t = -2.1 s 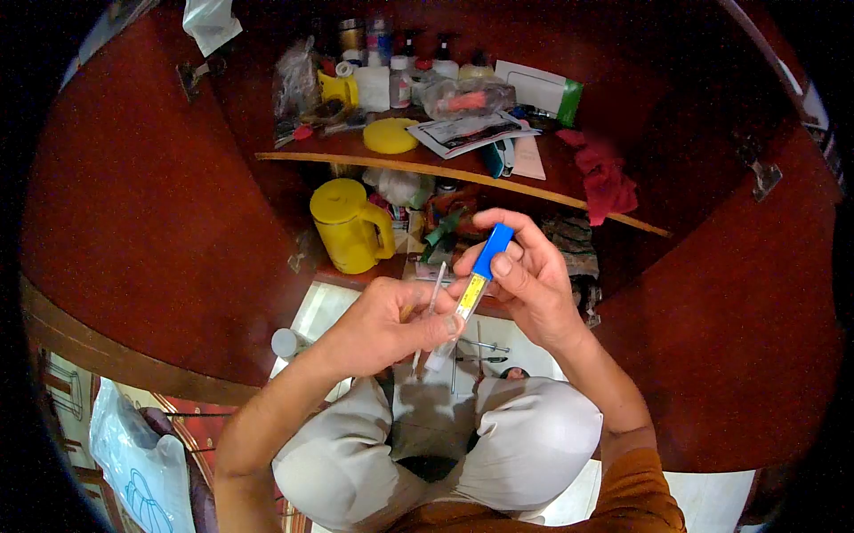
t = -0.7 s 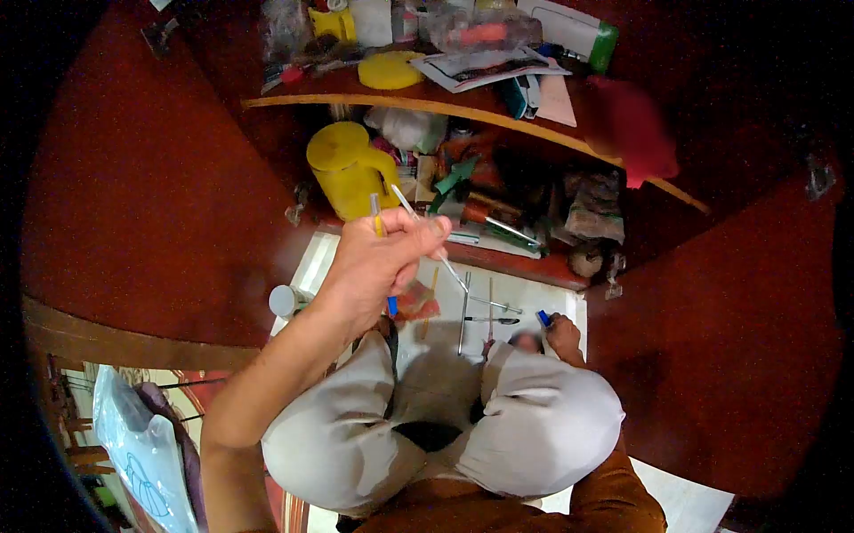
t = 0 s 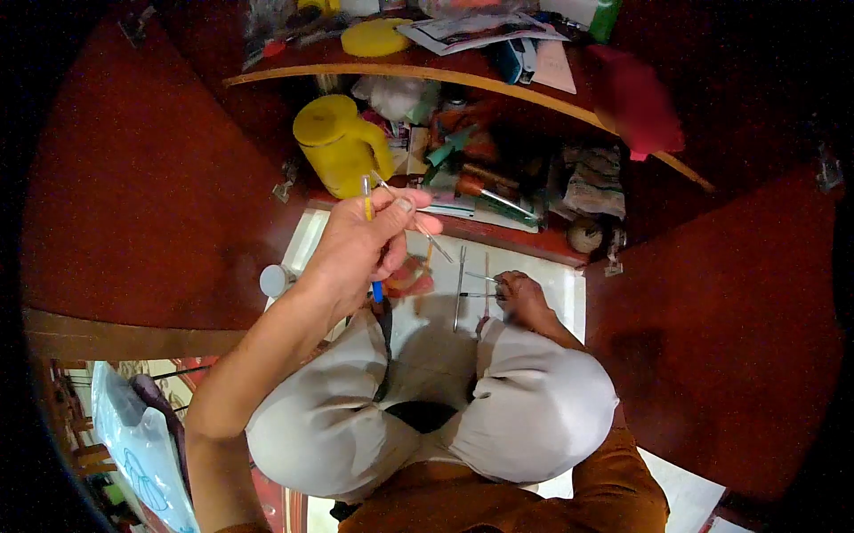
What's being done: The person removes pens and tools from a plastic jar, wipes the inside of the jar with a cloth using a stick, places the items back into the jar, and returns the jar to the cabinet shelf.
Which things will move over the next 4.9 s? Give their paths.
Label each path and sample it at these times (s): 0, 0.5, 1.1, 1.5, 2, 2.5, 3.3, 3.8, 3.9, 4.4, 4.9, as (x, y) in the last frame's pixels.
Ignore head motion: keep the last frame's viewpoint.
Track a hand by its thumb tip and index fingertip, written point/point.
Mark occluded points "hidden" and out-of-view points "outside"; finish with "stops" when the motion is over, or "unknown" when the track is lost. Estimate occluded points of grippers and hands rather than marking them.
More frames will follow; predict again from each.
glass thermometer with blue end: (371, 233) (390, 241) (386, 237) (341, 212) (326, 208) (342, 175) (360, 207) (334, 202) (327, 201) (387, 203) (390, 209)
thin clear rod: (412, 216) (419, 210) (417, 207) (403, 146) (348, 184) (360, 167) (366, 200) (328, 172) (330, 173) (401, 176) (407, 186)
black and clear pen: (482, 296) (478, 288) (434, 218) (355, 184) (305, 266) (362, 242) (512, 278) (510, 288) (510, 289) (508, 299) (508, 299)
pink cloth: (640, 107) (640, 107) (640, 107) (640, 107) (640, 107) (640, 107) (640, 107) (640, 107) (640, 107) (632, 101) (642, 171)
left hand: (409, 193)/(426, 203) (414, 191)/(436, 203) (401, 186)/(433, 194) (333, 169)/(378, 156) (294, 138)/(359, 121) (330, 162)/(381, 147) (355, 180)/(379, 179) (333, 179)/(349, 174) (326, 189)/(346, 186) (384, 196)/(412, 177) (388, 200)/(423, 172)
right hand: (505, 293)/(503, 286) (495, 298)/(492, 292) (468, 216)/(462, 216) (416, 185)/(418, 190) (369, 232)/(383, 230) (382, 224)/(382, 217) (516, 294)/(517, 285) (483, 283)/(480, 266) (471, 277)/(462, 262) (642, 65)/(663, 51) (695, 122)/(674, 113)

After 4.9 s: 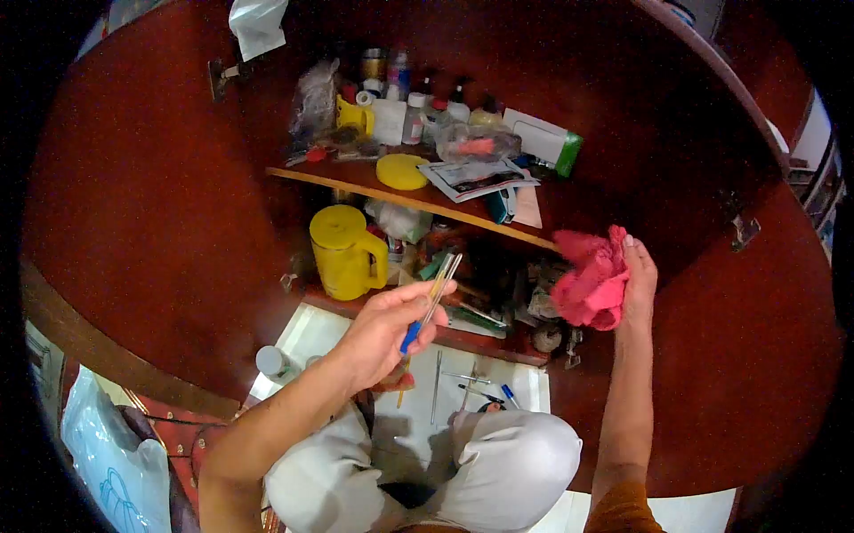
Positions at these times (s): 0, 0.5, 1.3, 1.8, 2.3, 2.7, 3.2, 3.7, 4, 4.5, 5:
glass thermometer with blue end: (427, 305) (484, 290) (553, 269) (551, 248) (530, 231) (510, 282) (485, 276) (441, 336) (426, 316) (451, 315) (443, 267)
thin clear rod: (440, 290) (496, 281) (565, 268) (560, 242) (538, 224) (524, 274) (497, 270) (452, 329) (434, 306) (460, 305) (451, 278)
pink cloth: (590, 277) (473, 303) (589, 218) (612, 212) (588, 220) (602, 241) (606, 251) (533, 337) (458, 390) (464, 368) (461, 361)
left hand: (431, 298)/(448, 282) (451, 313)/(455, 308) (549, 282)/(558, 280) (551, 258)/(556, 257) (541, 237)/(540, 242) (524, 287)/(518, 292) (498, 284)/(493, 288) (458, 345)/(463, 341) (433, 320)/(442, 325) (463, 305)/(475, 309) (451, 257)/(459, 256)
right hand: (625, 236)/(612, 233) (471, 262)/(466, 246) (572, 210)/(575, 196) (597, 200)/(601, 199) (547, 225)/(555, 210) (599, 239)/(612, 229) (619, 252)/(625, 240) (530, 298)/(519, 301) (455, 348)/(449, 344) (485, 327)/(477, 320) (455, 329)/(457, 330)

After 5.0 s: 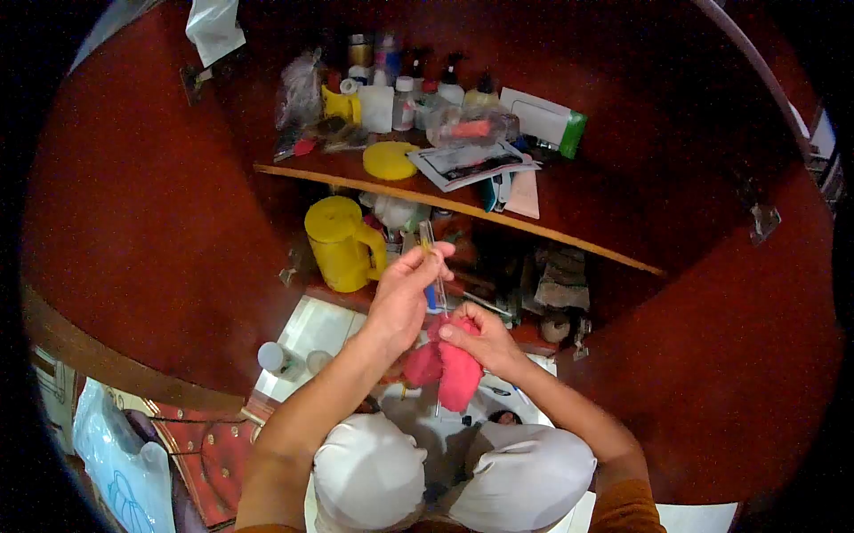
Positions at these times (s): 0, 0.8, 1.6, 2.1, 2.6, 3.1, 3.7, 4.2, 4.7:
glass thermometer with blue end: (428, 265) (304, 229) (301, 259) (284, 330) (279, 257) (282, 172) hidden hidden hidden
thin clear rod: (439, 276) (372, 248) (381, 259) (392, 292) (349, 233) (309, 174) (317, 106) (324, 68) (326, 77)
pink cloth: (450, 364) (407, 321) (420, 342) (435, 333) (419, 362) (416, 346) (374, 284) (367, 186) (367, 193)
left hand: (436, 255)/(447, 252) (346, 210)/(347, 200) (342, 241)/(345, 227) (283, 303)/(297, 314) (380, 351)/(383, 350) (308, 171)/(301, 145) (312, 64)/(314, 63) (329, 79)/(324, 73) (329, 88)/(326, 87)
right hand: (444, 330)/(448, 329) (384, 283)/(387, 288) (412, 285)/(400, 298) (430, 281)/(423, 293) (389, 328)/(399, 339) (399, 301)/(399, 315) (366, 238)/(368, 245) (379, 129)/(375, 137) (377, 137)/(373, 142)

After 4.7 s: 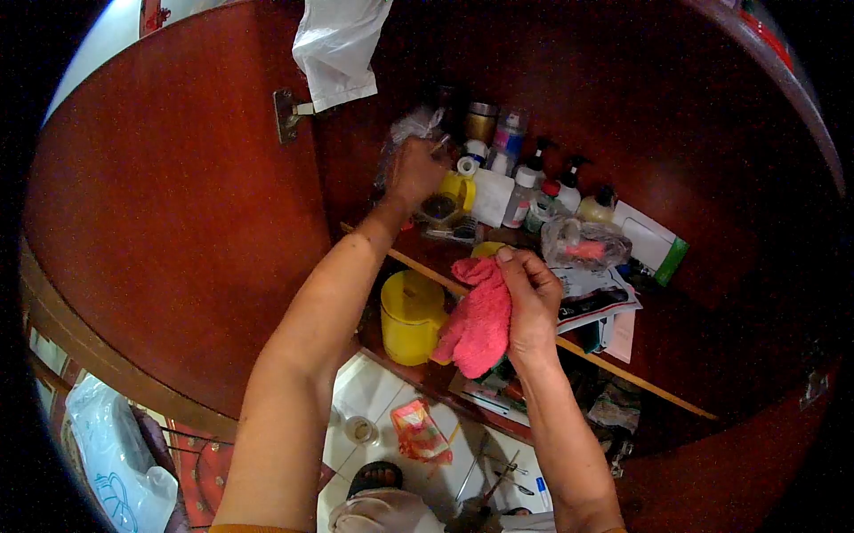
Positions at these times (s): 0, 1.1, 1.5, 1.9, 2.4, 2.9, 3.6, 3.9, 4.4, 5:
glass thermometer with blue end: hidden (407, 408) (438, 400) (455, 402) (465, 409) (493, 421) (350, 414) (451, 320) (504, 267) (504, 267)
pink cloth: (476, 317) (443, 450) (467, 443) (482, 439) (496, 457) (527, 441) (480, 457) (464, 469) (475, 466) (453, 425)
left hand: (444, 160)/(439, 156) (409, 401)/(424, 371) (396, 429)/(403, 410) (396, 425)/(395, 407) (401, 427)/(399, 413) (437, 443)/(438, 434) (324, 417)/(323, 410) (409, 359)/(400, 349) (478, 302)/(475, 279) (381, 438)/(358, 410)
right hand: (502, 255)/(494, 257) (427, 404)/(420, 388) (472, 397)/(461, 390) (497, 410)/(492, 390) (526, 422)/(515, 402) (612, 394)/(565, 363) (490, 399)/(471, 403) (436, 433)/(429, 436) (445, 435)/(437, 438) (460, 418)/(456, 392)

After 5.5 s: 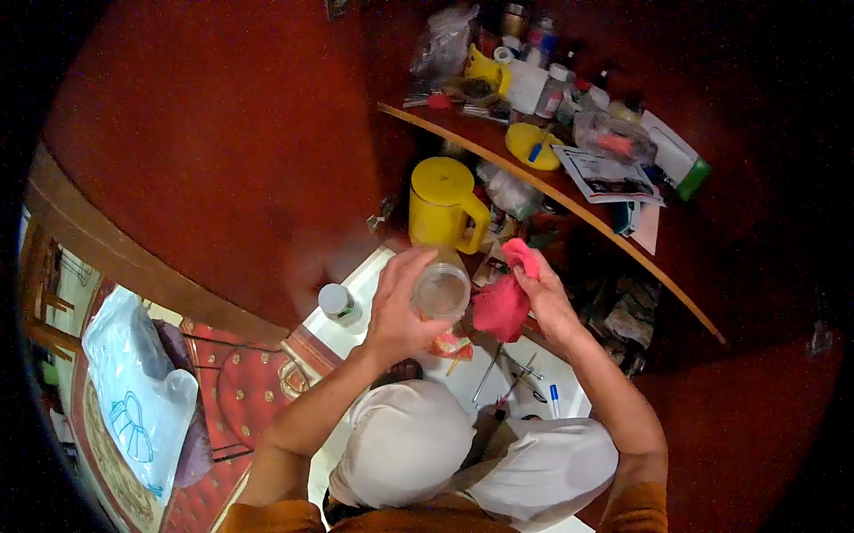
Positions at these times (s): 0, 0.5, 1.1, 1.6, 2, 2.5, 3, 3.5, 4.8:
pink cloth: (504, 296) (536, 295) (597, 264) (606, 279) (588, 266) (635, 267) (619, 321) (550, 352) (646, 375)
clear plastic jar: (440, 292) (465, 287) (561, 254) (595, 210) (582, 207) (629, 236) (588, 205) (596, 215) (613, 361)
left hand: (453, 313)/(432, 252) (483, 329)/(450, 245) (591, 211)/(558, 180) (574, 163)/(594, 172) (538, 188)/(594, 196) (621, 288)/(595, 197) (558, 188)/(550, 137) (610, 268)/(540, 144) (595, 402)/(635, 319)
right hand: (514, 263)/(511, 250) (572, 249)/(561, 228) (597, 276)/(577, 228) (599, 283)/(598, 252) (578, 320)/(600, 265) (614, 323)/(661, 256) (594, 340)/(650, 258) (619, 286)/(592, 246) (652, 375)/(651, 351)

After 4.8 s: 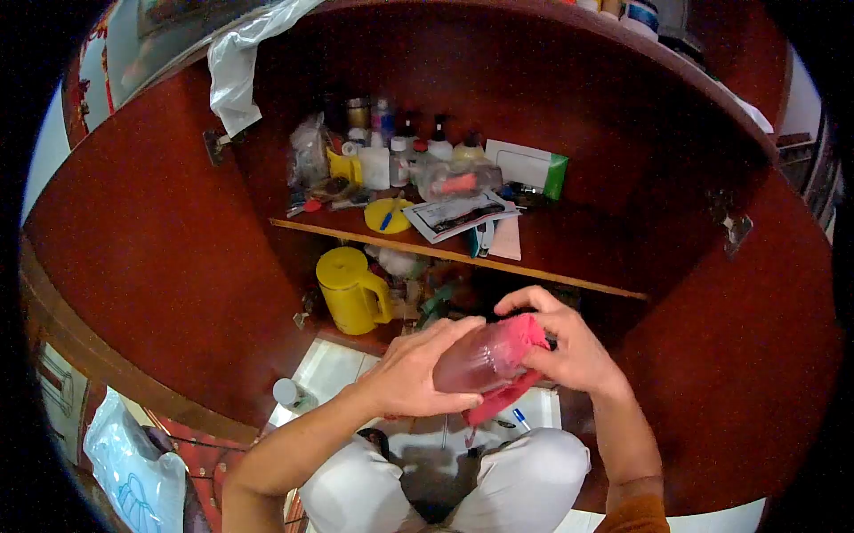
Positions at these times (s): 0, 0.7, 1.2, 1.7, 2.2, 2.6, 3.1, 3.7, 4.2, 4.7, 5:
pink cloth: (510, 357) (482, 332) (478, 328) (456, 350) (460, 309) (452, 310) (457, 320) (457, 335) (483, 350) (450, 292) (417, 287)
clear plastic jar: (482, 357) (445, 322) (447, 336) (447, 346) (414, 322) (411, 320) (414, 331) (417, 339) (420, 345) (394, 319) (391, 308)
wooden chopstick with pink end: (474, 419) (474, 419) (474, 419) (474, 419) (474, 419) (474, 419) hidden hidden (581, 325) (613, 282) (585, 300)
small slim silver tool: (476, 404) (476, 404) (476, 404) (476, 404) (476, 406) (477, 408) hidden hidden (493, 412) stops
left hand: (476, 395)/(478, 317) (464, 363)/(430, 277) (444, 374)/(442, 296) (451, 382)/(444, 303) (428, 360)/(405, 288) (425, 355)/(401, 289) (426, 365)/(407, 299) (428, 373)/(414, 310) (433, 379)/(417, 317) (411, 333)/(386, 282) (410, 342)/(380, 276)
right hand: (516, 355)/(506, 336) (546, 321)/(504, 264) (512, 329)/(494, 302) (485, 369)/(479, 342) (489, 403)/(485, 396) (494, 411)/(488, 406) (472, 408)/(474, 406) (495, 386)/(491, 373) (589, 303)/(611, 292) (631, 300)/(636, 290) (574, 295)/(559, 319)

